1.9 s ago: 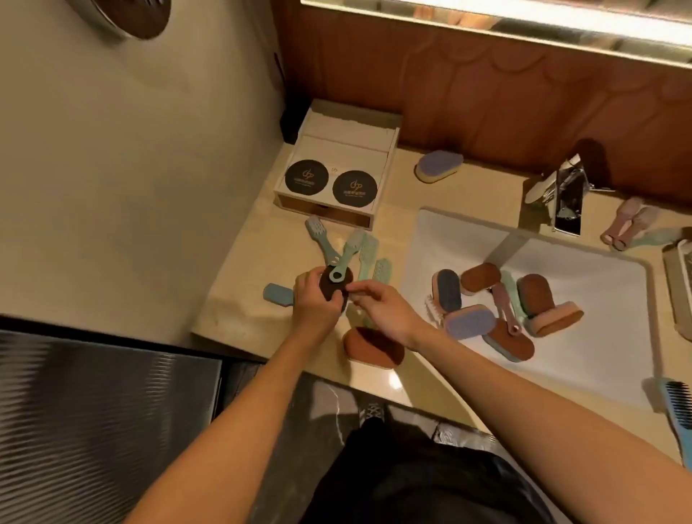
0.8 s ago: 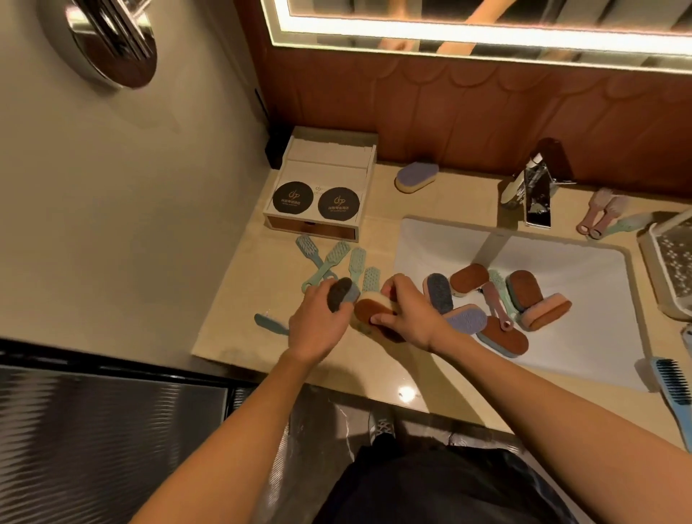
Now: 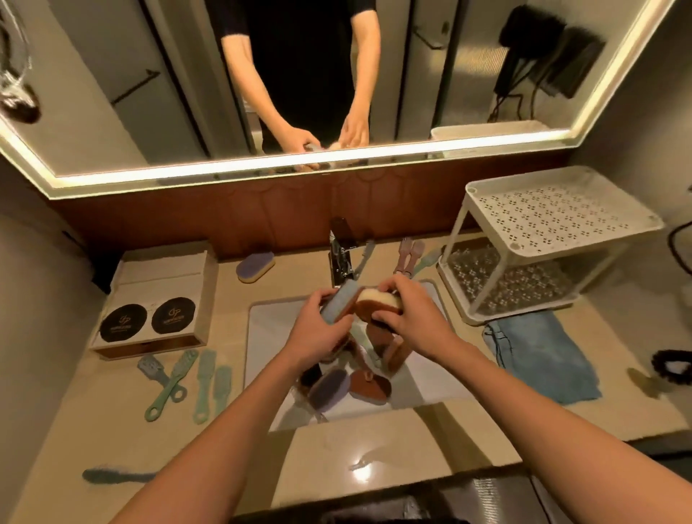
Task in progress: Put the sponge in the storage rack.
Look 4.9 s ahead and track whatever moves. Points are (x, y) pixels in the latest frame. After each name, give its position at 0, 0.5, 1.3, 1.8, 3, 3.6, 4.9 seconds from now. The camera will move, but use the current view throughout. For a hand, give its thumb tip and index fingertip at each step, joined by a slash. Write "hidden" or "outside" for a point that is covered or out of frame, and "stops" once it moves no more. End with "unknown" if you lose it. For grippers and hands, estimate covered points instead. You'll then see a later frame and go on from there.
blue sponge with dark pad: (341, 301) (449, 203) (505, 184) (503, 186) (501, 180) (495, 181) (495, 181)
yellow sponge with brown pad: (377, 305) (499, 210) (528, 199) (517, 200) (502, 196) (505, 195) (510, 192)
left hand: (354, 313)/(341, 291) (460, 212)/(454, 194) (512, 185)/(504, 170) (498, 205)/(483, 178) (500, 204)/(482, 171) (503, 204)/(480, 175) (377, 323)/(378, 308)
right hand: (372, 312)/(379, 292) (495, 220)/(500, 194) (536, 203)/(533, 174) (520, 208)/(540, 171) (519, 204)/(529, 172) (524, 199)/(530, 162) (396, 316)/(385, 306)

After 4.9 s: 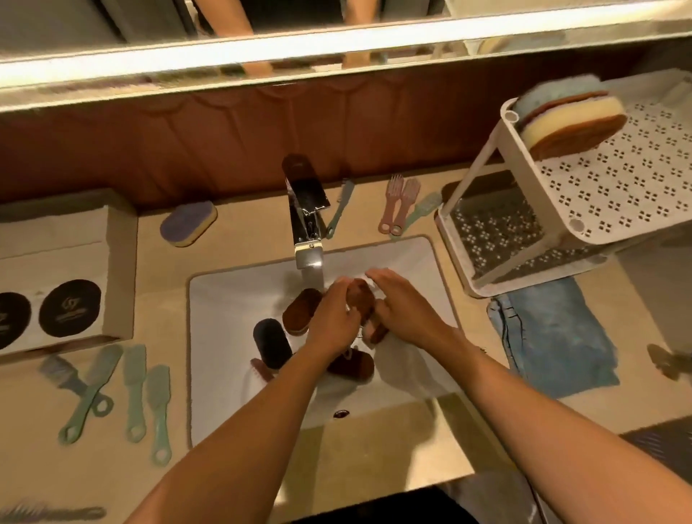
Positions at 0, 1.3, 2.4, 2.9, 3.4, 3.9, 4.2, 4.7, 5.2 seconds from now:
orange sponge with brown pad: (375, 330) (379, 313) (463, 165) (563, 140) (541, 156) (580, 137) (573, 139) (561, 142) (561, 142)
blue sponge with brown pad: (353, 365) (370, 346) (396, 199) (477, 127) (497, 130) (538, 149) (565, 146) (542, 166) (533, 164)
left hand: (358, 303)/(360, 282) (377, 360)/(366, 333) (440, 219)/(424, 180) (528, 142)/(533, 93) (561, 133)/(581, 85) (631, 153)/(655, 102) (672, 161)/(688, 110) (634, 183)/(624, 134) (628, 168)/(601, 112)
right hand: (383, 299)/(368, 282) (384, 320)/(390, 306) (527, 187)/(534, 133) (645, 149)/(650, 109) (609, 158)/(616, 119) (641, 162)/(652, 105) (669, 173)/outside (643, 180)/(670, 126) (662, 164)/outside

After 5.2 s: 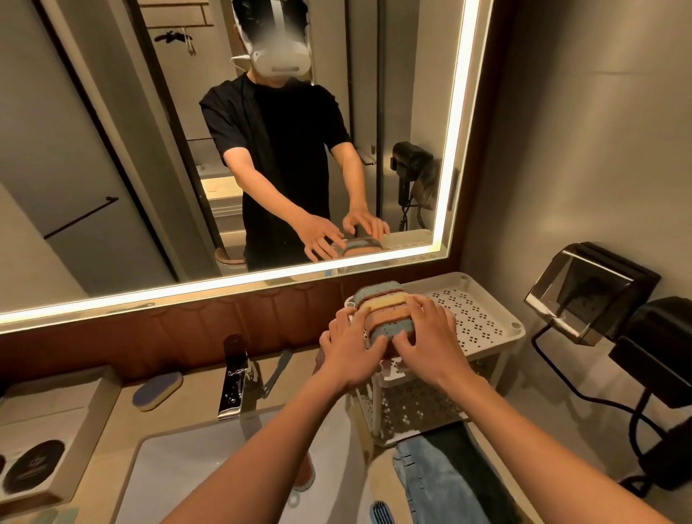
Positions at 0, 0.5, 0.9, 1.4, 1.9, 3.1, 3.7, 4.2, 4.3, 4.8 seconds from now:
blue sponge with brown pad: (391, 331) (412, 333) stops
yellow sponge with purple pad: (157, 390) (157, 390) (157, 390) (157, 390) (163, 386) (173, 474) (162, 474) (186, 459) (194, 459) (232, 445)
orange sponge with dark pad: (201, 515) (201, 515) (201, 515) (201, 515) (201, 515) (200, 505) (187, 518) (215, 473) (219, 477) (255, 454)
left hand: (384, 332)/(371, 304) (227, 355)/(220, 332) (142, 405)/(140, 381) (146, 406)/(152, 383) (164, 406)/(168, 383) (175, 494)/(185, 472) (158, 489)/(158, 461) (191, 472)/(185, 445) (198, 471)/(197, 438) (228, 448)/(237, 433)
right hand: (398, 329)/(406, 293) (244, 354)/(238, 320) (153, 397)/(150, 363) (140, 408)/(142, 383) (158, 415)/(166, 388) (188, 518)/(213, 493) (178, 508)/(199, 493) (203, 477)/(215, 456) (210, 476)/(218, 455) (254, 439)/(254, 438)

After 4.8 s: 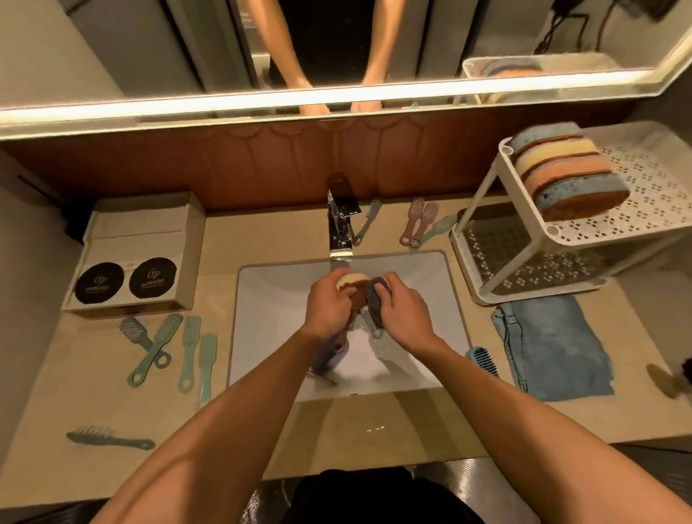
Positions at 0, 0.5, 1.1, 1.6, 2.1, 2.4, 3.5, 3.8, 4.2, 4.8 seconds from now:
yellow sponge with purple pad: (353, 286) (378, 252) (459, 170) (569, 144) (597, 163) (601, 161) (632, 120) (610, 133) (592, 138) (612, 136)
orange sponge with dark pad: (376, 297) (406, 263) (513, 184) (584, 204) (570, 220) (565, 223) (587, 220) stops
left hand: (349, 288)/(358, 276) (383, 259)/(386, 246) (475, 184)/(454, 162) (585, 146)/(563, 123) (609, 164)/(593, 140) (613, 164)/(602, 138) (645, 119)/(610, 83) (626, 134)/(601, 111) (620, 149)/(598, 130) (607, 147)/(595, 123)
right hand: (379, 284)/(375, 283) (406, 258)/(405, 253) (520, 185)/(527, 161) (610, 205)/(602, 171) (599, 225)/(595, 187) (601, 227)/(594, 185) (648, 131)/(666, 95) (634, 137)/(646, 107) (616, 146)/(625, 112) (630, 148)/(640, 105)

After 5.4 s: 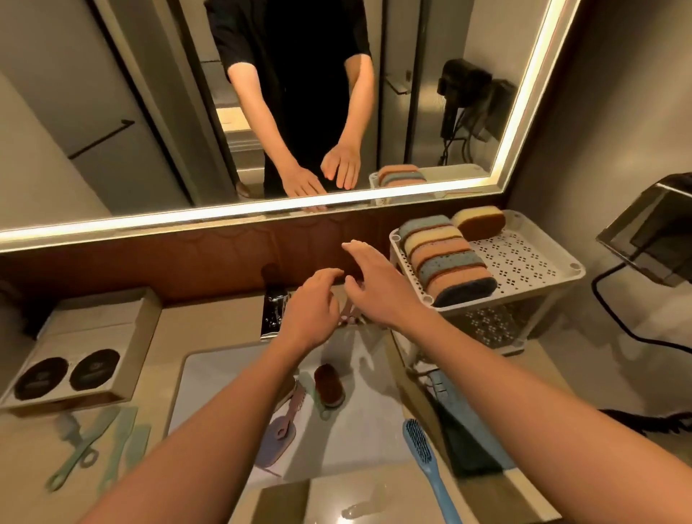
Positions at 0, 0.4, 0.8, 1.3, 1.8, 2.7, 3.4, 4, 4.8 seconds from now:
orange sponge with purple pad: (276, 442) (276, 442) (277, 438) (278, 434) (279, 430) (280, 406) (311, 346) (319, 345) (290, 304)
blue sponge with brown pad: (329, 386) (329, 386) (329, 386) (329, 386) (328, 378) (324, 423) (332, 357) (341, 348) (333, 311)
left hand: (333, 293)/(341, 270) (294, 357)/(303, 329) (279, 398)/(288, 383) (286, 422)/(279, 419) (285, 435)/(277, 416) (286, 420)/(279, 398) (320, 352)/(325, 349) (319, 356)/(327, 361) (306, 304)/(288, 303)
right hand: (347, 275)/(345, 241) (319, 335)/(321, 304) (311, 373)/(314, 349) (306, 407)/(303, 399) (312, 411)/(312, 374) (298, 408)/(318, 413) (317, 342)/(323, 341) (338, 336)/(336, 352) (329, 303)/(323, 297)

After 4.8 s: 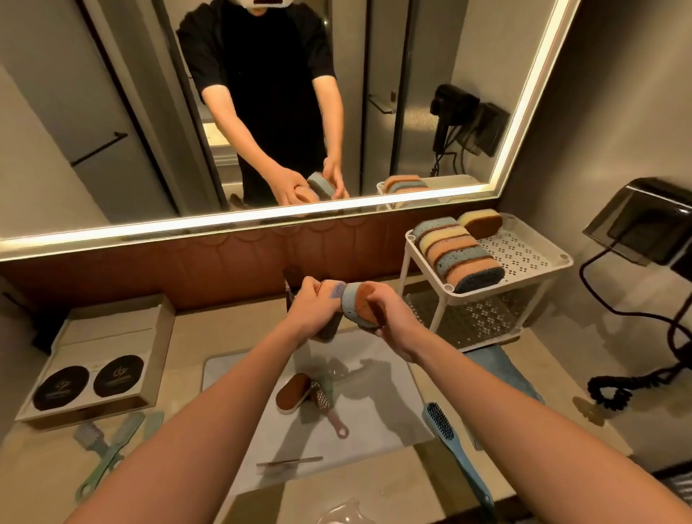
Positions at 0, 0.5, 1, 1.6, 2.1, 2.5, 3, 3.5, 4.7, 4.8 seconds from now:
orange sponge with purple pad: (331, 295) (360, 252) (444, 211) (494, 208) (496, 221) (493, 227) (494, 224) (488, 227) stops
blue sponge with brown pad: (361, 304) (396, 260) (492, 225) (528, 222) (522, 236) (510, 239) (508, 233) (507, 233) (497, 238) (497, 238)
left hand: (345, 294)/(327, 295) (377, 257)/(359, 245) (464, 216)/(449, 197) (508, 209)/(501, 193) (502, 215)/(500, 202) (493, 227)/(496, 215) (509, 239)/(502, 216) (500, 239)/(501, 215) (349, 309)/(353, 299) (342, 326)/(347, 315)
right hand: (367, 293)/(358, 289) (395, 256)/(400, 237) (493, 224)/(495, 209) (531, 224)/(535, 212) (527, 235)/(530, 224) (515, 240)/(517, 227) (497, 244)/(510, 215) (501, 244)/(508, 215) (362, 295)/(356, 278) (355, 312)/(350, 295)

